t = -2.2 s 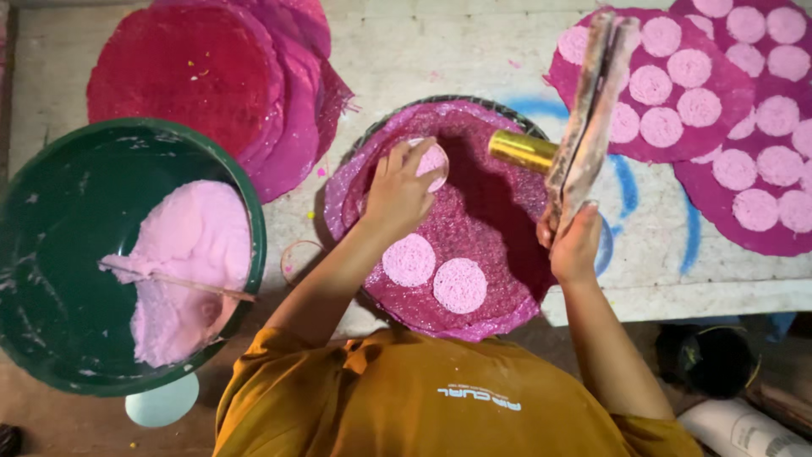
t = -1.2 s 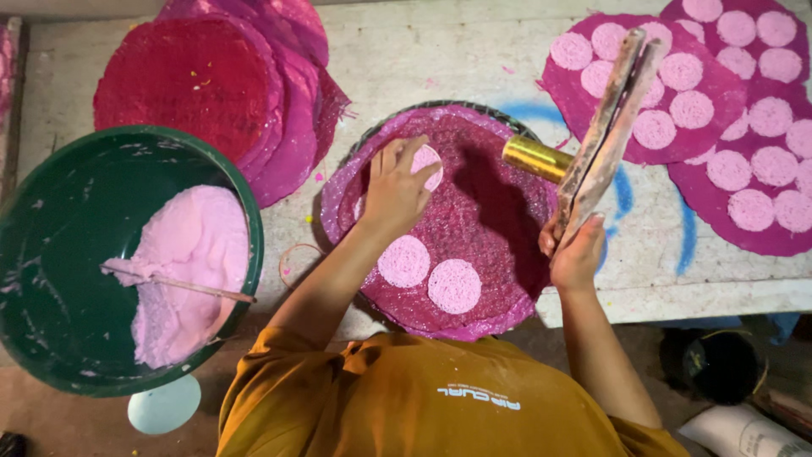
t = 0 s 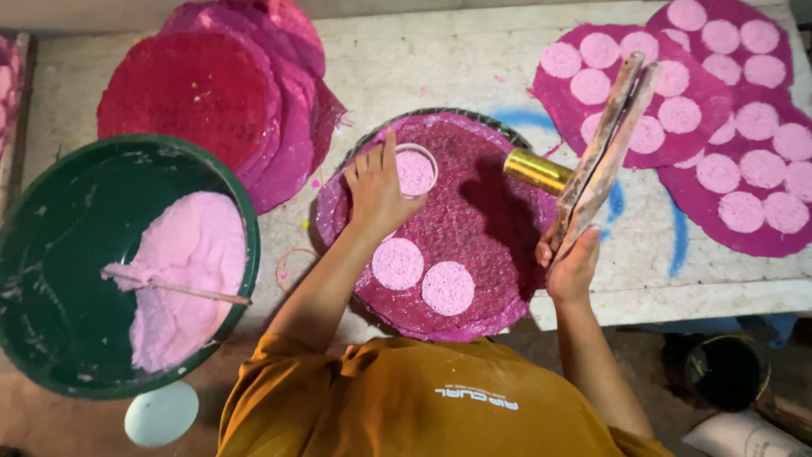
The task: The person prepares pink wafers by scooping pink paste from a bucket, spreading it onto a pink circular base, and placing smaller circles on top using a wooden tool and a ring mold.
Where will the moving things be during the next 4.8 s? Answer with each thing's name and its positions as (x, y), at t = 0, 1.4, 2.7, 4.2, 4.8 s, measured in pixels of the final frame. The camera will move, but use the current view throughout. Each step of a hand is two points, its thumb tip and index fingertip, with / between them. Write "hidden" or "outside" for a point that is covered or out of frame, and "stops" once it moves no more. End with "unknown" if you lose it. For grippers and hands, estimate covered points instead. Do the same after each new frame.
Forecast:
wooden dough press with brass cylinder: (594, 171) (395, 434) outside outside (11, 281)
white ring mold: (411, 170) (450, 208) stops
thin wooden-handled spatula: (185, 289) (185, 289) (170, 264) (108, 290) (135, 296)
left hand: (426, 202)/(387, 130) outside/(441, 432) outside (18, 299)/outside (66, 289)/outside
right hand: (603, 231)/(554, 232) outside/(437, 376) (192, 283)/(186, 265) (148, 327)/(111, 298) (165, 329)/(143, 300)

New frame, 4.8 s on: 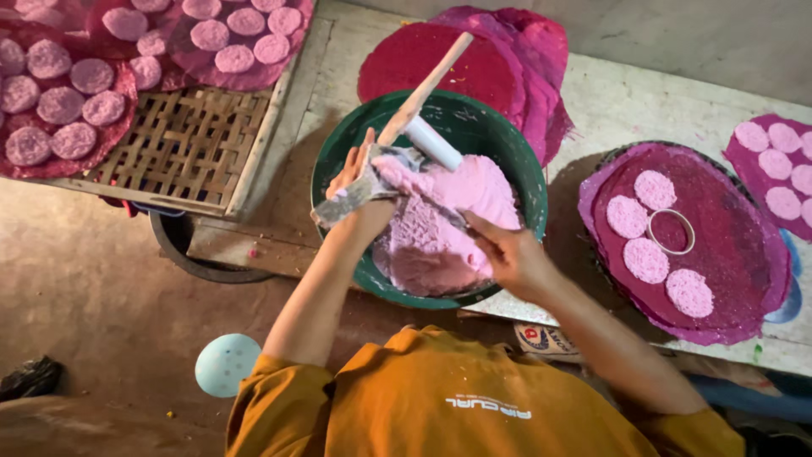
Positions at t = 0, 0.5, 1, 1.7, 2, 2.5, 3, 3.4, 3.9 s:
wooden dough press with brass cylinder: (383, 163) (404, 214) (393, 206) (362, 166) (354, 151) (561, 247) (747, 328) outside (797, 214)
thin wooden-handled spatula: (447, 212) (507, 225) (499, 221) (445, 197) (430, 229) (445, 232) (460, 235) stops
left hand: (406, 186)/(367, 123) (418, 212)/(410, 176) (422, 224)/(419, 184) (386, 181)/(363, 146) (366, 180)/(336, 130) (525, 301)/(538, 273) (743, 351)/(739, 323) outside (723, 148)/(740, 140)
right hand: (477, 246)/(466, 215) (460, 243)/(445, 222) (445, 233)/(437, 214) (472, 234)/(458, 205) (461, 259)/(450, 233) (667, 220)/(630, 141) outside outside outside

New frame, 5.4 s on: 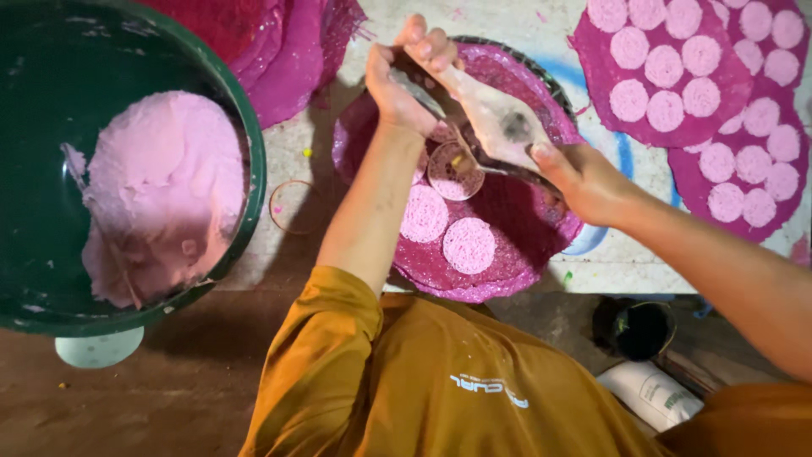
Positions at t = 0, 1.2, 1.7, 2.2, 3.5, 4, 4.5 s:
wooden dough press with brass cylinder: (485, 129) (618, 179) (625, 193) (651, 204) (626, 203) (488, 159) (480, 125)
white ring mold: (455, 170) (460, 164) (468, 162) (501, 170) (435, 204) stops
left hand: (389, 41)/(412, 43) (449, 198)/(457, 158) (480, 206)/(456, 121) (387, 240)/(351, 200) (414, 186)/(404, 181) (382, 30)/(450, 50) (384, 13)/(410, 41)
right hand: (537, 148)/(545, 195) (653, 261)/(582, 225) (648, 274)/(585, 234) (662, 274)/(598, 236) (637, 272)/(582, 229) (553, 169)/(530, 206) (523, 141)/(529, 173)

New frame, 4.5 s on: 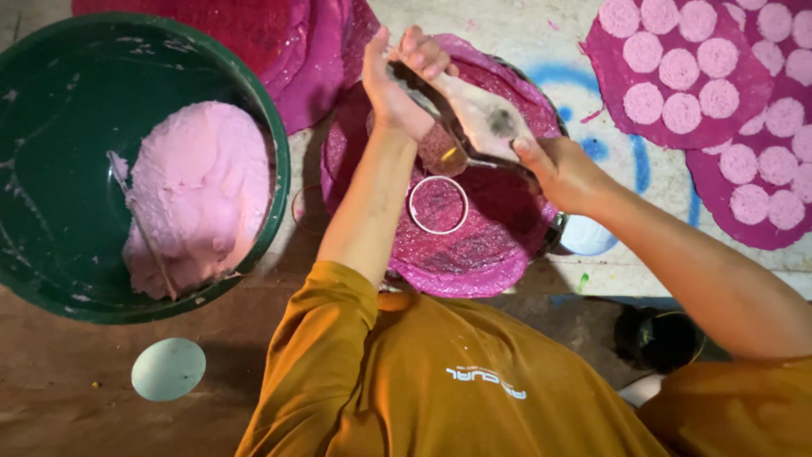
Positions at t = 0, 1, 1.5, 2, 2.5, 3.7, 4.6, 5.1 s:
wooden dough press with brass cylinder: (476, 127) (549, 110) (475, 167) (446, 159) (452, 144) (528, 134) (596, 217) (566, 214)
white ring mold: (438, 204) (443, 198) (443, 189) (443, 189) (443, 189) (441, 199) (412, 213) (406, 216)
left hand: (381, 25)/(406, 50) (418, 208)/(424, 192) (327, 90)/(384, 96) (310, 111)/(345, 118) (328, 87)/(358, 102) (416, 184)/(417, 140) (424, 242)/(388, 173) (417, 220)/(421, 182)
right hand: (518, 142)/(528, 174) (603, 150)/(560, 173) (538, 160)/(537, 212) (490, 160)/(530, 202) (494, 152)/(512, 169) (569, 166)/(557, 197) (611, 263)/(562, 256) (586, 270)/(538, 257)

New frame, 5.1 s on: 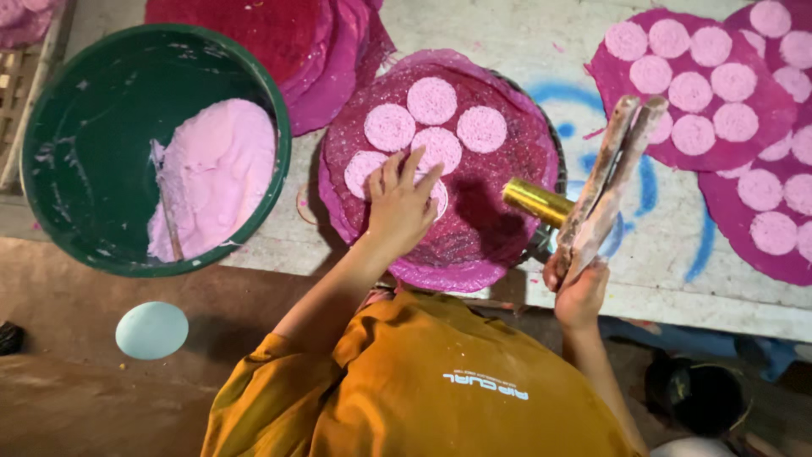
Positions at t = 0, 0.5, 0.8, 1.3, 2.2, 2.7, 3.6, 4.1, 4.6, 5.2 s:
wooden dough press with brass cylinder: (590, 206) (592, 205) (409, 320) (272, 432) outside outside outside (67, 200) (20, 197) (8, 191)
thin wooden-handled spatula: (166, 209) (166, 209) (166, 209) (166, 209) (150, 165) (173, 143) (145, 195) (108, 196) (35, 210) outside
left hand: (435, 204)/(440, 166) (434, 213)/(448, 187) (454, 338)/(470, 320) (249, 432)/(279, 390) outside (16, 169)/outside outside (96, 219)/(67, 171) (59, 215)/(6, 152) (48, 207)/outside
right hand: (606, 264)/(560, 251) (598, 262)/(557, 261) (472, 368)/(495, 318) outside/(340, 400) (168, 199)/(176, 186) (178, 150)/(182, 146) (155, 219)/(145, 184) (67, 233)/(58, 219) outside outside

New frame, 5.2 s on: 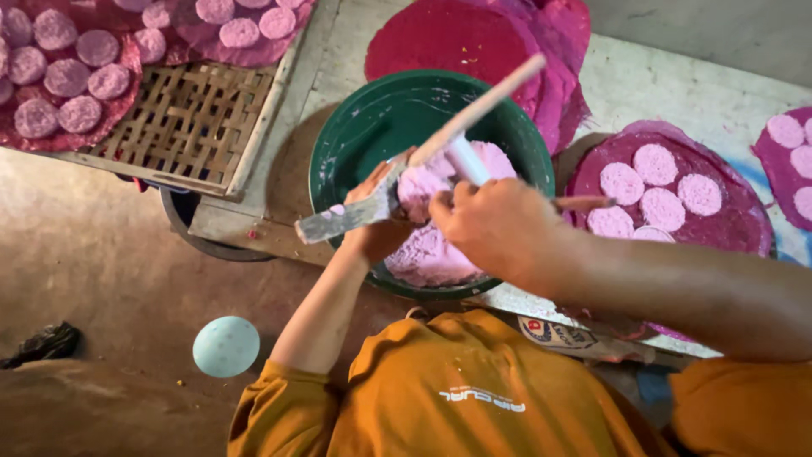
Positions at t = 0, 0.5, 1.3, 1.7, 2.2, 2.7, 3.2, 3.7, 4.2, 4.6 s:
wooden dough press with brass cylinder: (403, 188) (386, 173) (350, 137) (365, 127) (558, 216) (727, 302) outside (790, 234) (793, 231) (765, 227)
white ring mold: (653, 244) (653, 244) (653, 244) (653, 244) (653, 244) (653, 244) (653, 244) (653, 244) (653, 244) (666, 261)
thin wooden-handled spatula: (527, 204) (555, 181) (458, 212) (435, 211) (424, 231) (414, 249) stops
left hand: (431, 206)/(414, 148) (410, 189)/(398, 144) (376, 157)/(320, 99) (385, 147)/(367, 124) (537, 276)/(554, 244) (704, 308)/(720, 266) outside (694, 160)/(723, 174) (698, 143)/(758, 145) (669, 259)/(654, 214)
right hand: (445, 207)/(427, 178) (485, 199)/(465, 180) (484, 238)/(473, 207) (464, 241)/(455, 209) (579, 184)/(587, 132) outside outside outside outside/(809, 291) outside/(782, 288)

